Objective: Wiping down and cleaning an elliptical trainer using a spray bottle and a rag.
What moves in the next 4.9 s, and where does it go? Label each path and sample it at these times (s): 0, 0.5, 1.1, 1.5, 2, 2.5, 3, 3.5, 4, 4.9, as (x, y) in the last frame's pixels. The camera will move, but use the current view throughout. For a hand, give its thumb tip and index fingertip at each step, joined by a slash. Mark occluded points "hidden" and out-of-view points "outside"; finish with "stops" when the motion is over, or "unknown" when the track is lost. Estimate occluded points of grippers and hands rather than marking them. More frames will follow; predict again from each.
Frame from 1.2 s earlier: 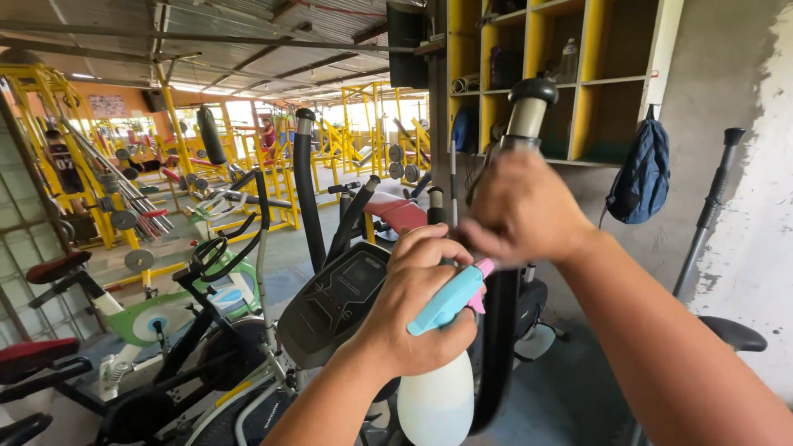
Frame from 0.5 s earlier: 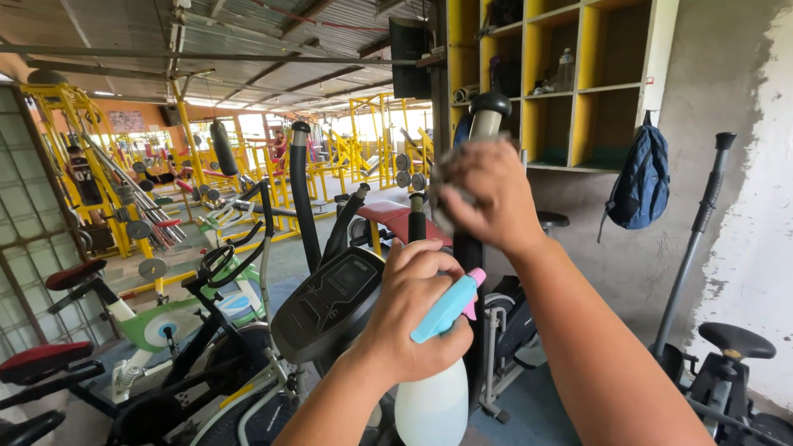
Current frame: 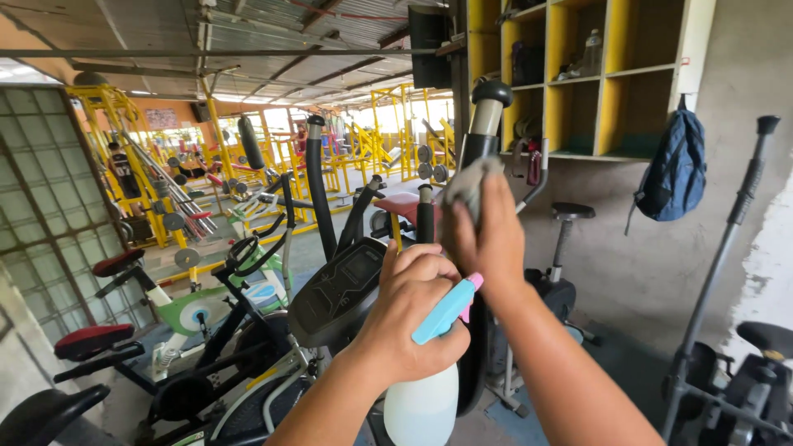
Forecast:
white spray bottle with blue and pink trigger: (423, 377) (412, 370) (416, 355) (395, 281) (392, 199) (427, 191) (426, 194) (401, 202) (407, 194) (420, 204)
gray cleaning rag: (468, 192) (472, 223) (482, 353) (568, 261) (466, 90) (512, 114) (512, 49) (515, 103) (521, 84) (501, 109)
left hand: (456, 326)/(459, 312) (447, 321)/(450, 299) (445, 302)/(454, 273) (431, 232)/(437, 212) (422, 141)/(427, 122) (458, 123)/(479, 88) (453, 127)/(468, 119) (433, 141)/(443, 123) (433, 137)/(443, 116) (447, 148)/(455, 130)
right hand: (458, 207)/(487, 170) (454, 228)/(476, 202) (470, 340)/(465, 314) (553, 273)/(562, 252) (456, 100)/(476, 86) (520, 95)/(488, 105) (520, 10)/(511, 38) (506, 72)/(482, 87) (529, 37)/(509, 54) (494, 91)/(479, 113)

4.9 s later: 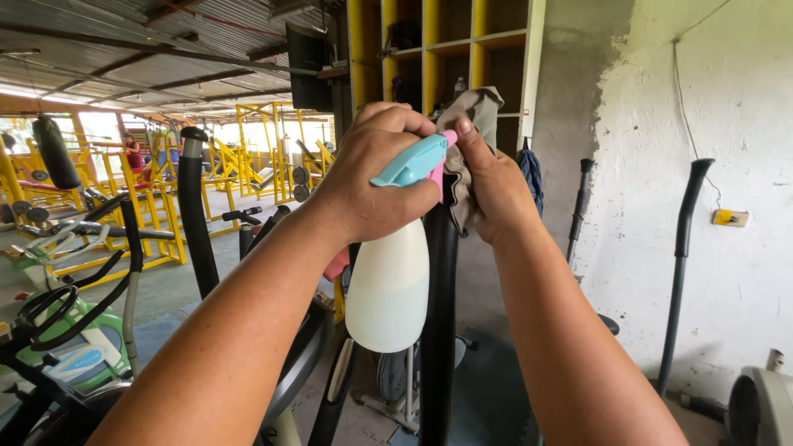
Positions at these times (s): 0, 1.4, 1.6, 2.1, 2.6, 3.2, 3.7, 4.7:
white spray bottle with blue and pink trigger: (392, 255) (408, 317) (407, 316) (408, 320) (410, 315) (411, 318) (412, 324) (410, 372)
gray cleaning rag: (471, 142) (439, 145) (439, 150) (432, 153) (507, 181) (494, 152) (429, 107) (467, 189)
left hand: (429, 185)/(435, 163) (456, 245)/(466, 237) (459, 245)/(482, 230) (454, 250)/(470, 250) (461, 241)/(469, 238) (458, 240)/(464, 244) (458, 242)/(457, 245) (459, 304)/(454, 291)
right hand: (467, 121)/(442, 143) (456, 157)/(458, 131) (454, 169)/(443, 149) (450, 158)/(442, 128) (503, 142)/(487, 156) (506, 124)/(485, 123) (436, 83)/(436, 98) (482, 198)/(450, 188)

